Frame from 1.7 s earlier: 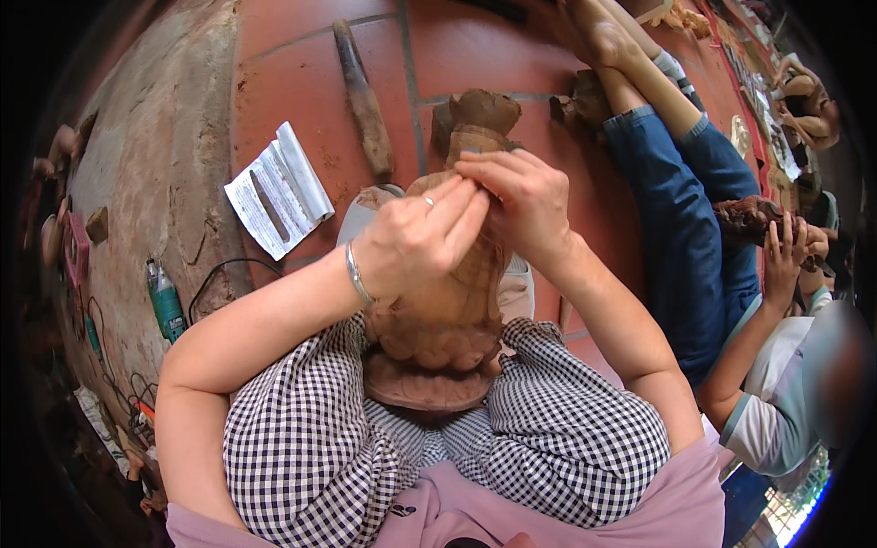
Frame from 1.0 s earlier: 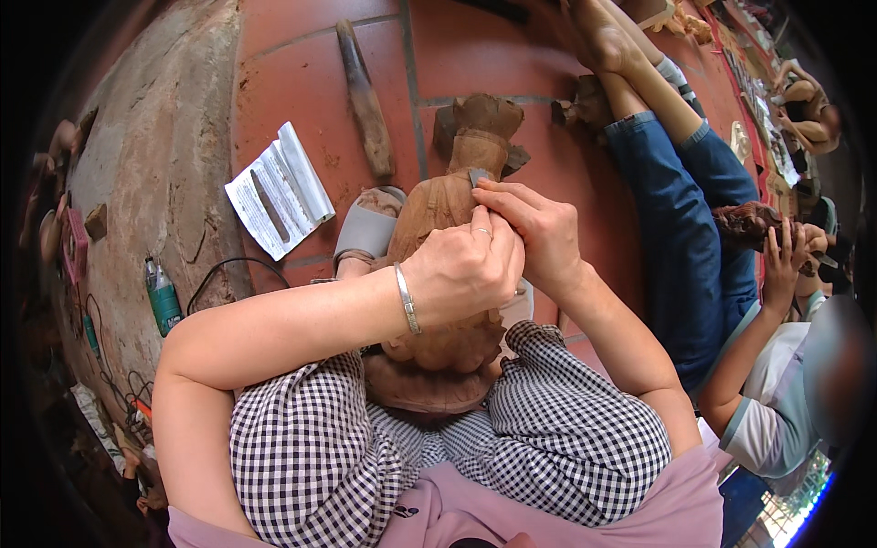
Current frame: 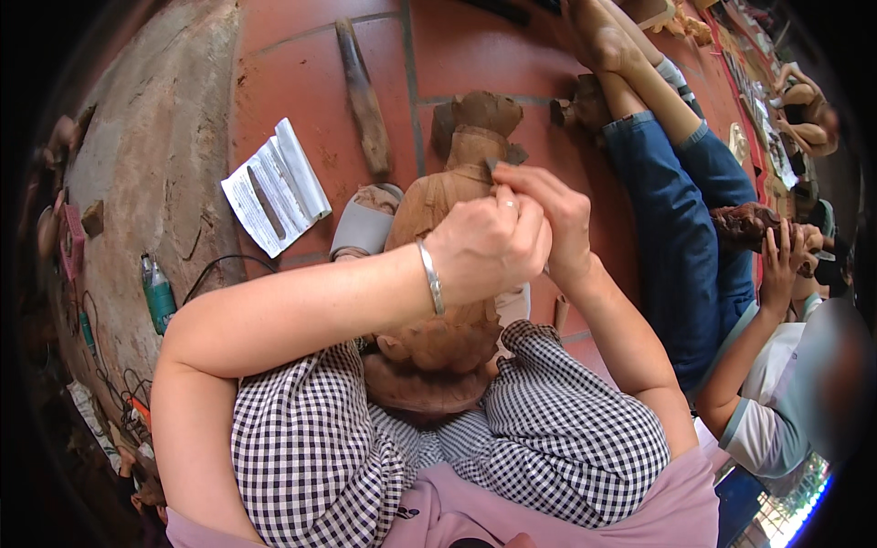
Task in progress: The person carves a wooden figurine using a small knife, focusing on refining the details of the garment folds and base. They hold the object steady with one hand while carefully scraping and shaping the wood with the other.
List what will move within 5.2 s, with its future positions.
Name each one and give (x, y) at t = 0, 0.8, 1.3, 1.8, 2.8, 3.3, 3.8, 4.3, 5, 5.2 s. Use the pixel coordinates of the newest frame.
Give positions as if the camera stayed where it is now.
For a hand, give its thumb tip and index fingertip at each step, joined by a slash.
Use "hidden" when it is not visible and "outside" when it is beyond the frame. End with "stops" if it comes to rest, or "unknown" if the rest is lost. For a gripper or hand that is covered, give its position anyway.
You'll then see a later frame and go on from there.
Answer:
flat steel carving knife: (493, 173) (481, 179) (460, 168) hidden hidden (470, 247) (482, 158) (492, 71) (577, 135) (572, 133)
left hand: (506, 239)/(510, 222) (480, 249)/(491, 225) (431, 222)/(452, 201) (426, 207)/(442, 186) (445, 225)/(465, 201) (465, 221)/(490, 200) (544, 85)/(518, 69) (515, 68)/(485, 71) (528, 108)/(518, 127) (563, 129)/(553, 103)
right hand: (506, 199)/(502, 171) (487, 214)/(481, 186) (463, 200)/(449, 175) (453, 182)/(452, 163) (469, 203)/(456, 167) (479, 202)/(471, 169) (483, 116)/(483, 95) (476, 129)/(473, 111) (534, 125)/(521, 83) (514, 131)/(511, 113)

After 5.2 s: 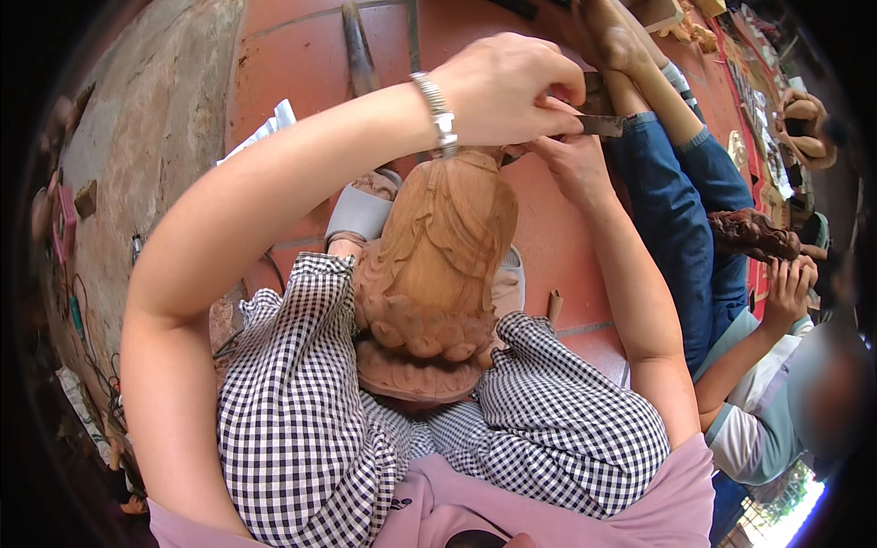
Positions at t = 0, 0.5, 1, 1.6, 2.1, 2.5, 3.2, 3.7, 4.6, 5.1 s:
carved wooden Buddha figurine: (438, 247) (438, 247) (438, 247) (438, 247) (438, 247) (438, 247) (438, 247) (438, 247) (438, 238) (462, 232)
flat steel carving knife: (578, 125) (565, 110) (560, 109) (549, 95) (560, 110) (576, 116) (573, 112) (565, 113) (568, 121) (575, 123)
left hand: (571, 120)/(562, 93) (543, 113)/(542, 102) (545, 109)/(541, 95) (536, 92)/(532, 74) (553, 116)/(553, 105) (554, 111)/(565, 107) (558, 116)/(570, 111) (553, 121)/(554, 107) (497, 315)/(511, 287) (511, 299)/(506, 279)
right hand: (519, 119)/(517, 101) (494, 125)/(507, 102) (492, 120)/(503, 90) (490, 109)/(508, 85) (500, 115)/(511, 97) (511, 134)/(517, 109) (516, 117)/(519, 110) (501, 117)/(514, 99) (539, 107)/(525, 91) (531, 121)/(539, 120)

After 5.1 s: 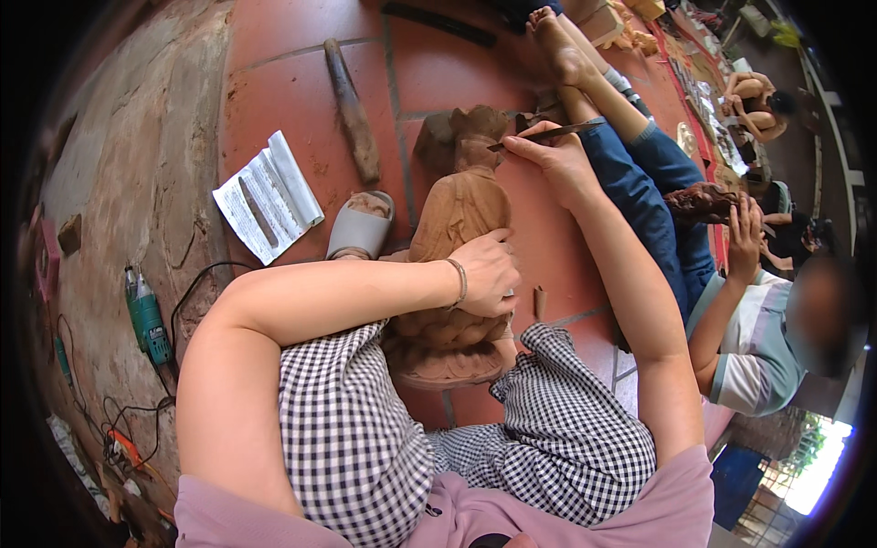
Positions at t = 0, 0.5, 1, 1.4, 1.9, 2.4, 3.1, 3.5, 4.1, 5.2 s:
flat steel carving knife: (545, 134) (525, 141) (505, 132) (498, 117) (500, 113) (498, 128) (527, 144) (538, 144) (506, 141) (476, 112)
right hand: (509, 137)/(514, 136) (487, 159)/(494, 152) (477, 142)/(493, 143) (477, 139)/(484, 134) (475, 134)/(485, 131) (473, 143)/(486, 141) (490, 145)/(497, 157) (496, 145)/(498, 152) (482, 147)/(493, 151) (469, 142)/(478, 130)

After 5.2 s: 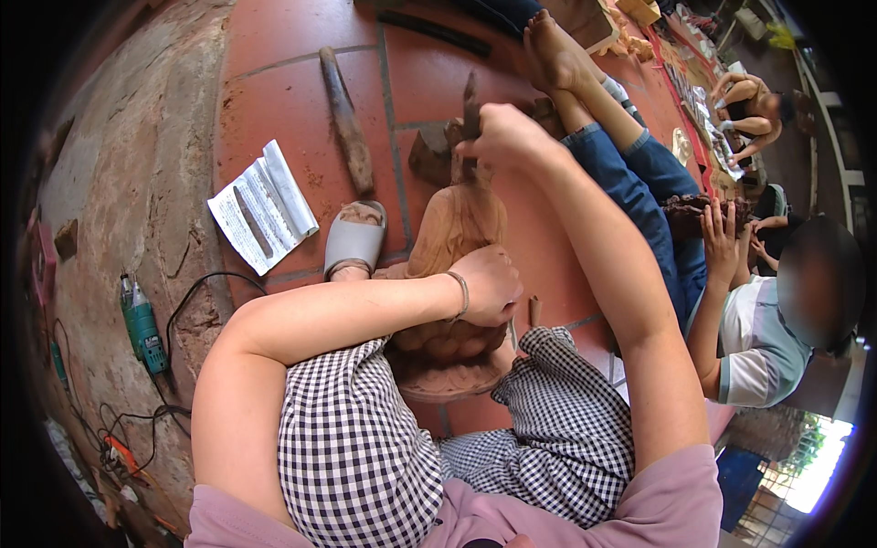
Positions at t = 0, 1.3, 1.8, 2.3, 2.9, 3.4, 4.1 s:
flat steel carving knife: (471, 121) (534, 157) (519, 169) (527, 156) (503, 145) (527, 143) (521, 138)
right hand: (464, 151)/(473, 140) (494, 153)/(491, 164) (481, 160)/(483, 165) (493, 151)/(493, 163) (475, 154)/(487, 158) (491, 142)/(496, 156) (487, 144)/(495, 159)

